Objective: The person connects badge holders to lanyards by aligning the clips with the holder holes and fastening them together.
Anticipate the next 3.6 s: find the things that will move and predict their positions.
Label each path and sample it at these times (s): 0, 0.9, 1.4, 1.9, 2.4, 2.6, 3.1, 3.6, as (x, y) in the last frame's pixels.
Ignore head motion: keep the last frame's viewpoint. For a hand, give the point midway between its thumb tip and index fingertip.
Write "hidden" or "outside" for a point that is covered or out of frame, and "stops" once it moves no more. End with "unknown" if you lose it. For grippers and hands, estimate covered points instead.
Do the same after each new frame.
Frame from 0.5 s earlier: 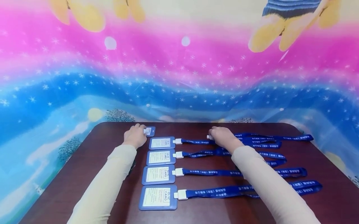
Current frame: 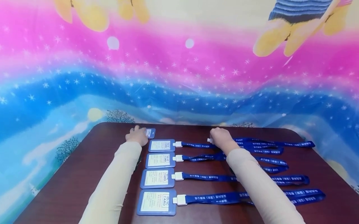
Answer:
blue badge holder with white card: (148, 133) (167, 133) stops
blue lanyard with white clip: (261, 142) (261, 142) (262, 142) (249, 141) (234, 138) (230, 137) (228, 136) (227, 136)
left hand: (147, 132) (167, 131) (170, 132) stops
right hand: (215, 142) (213, 139) (213, 142) (201, 137) (185, 134) (182, 133) stops

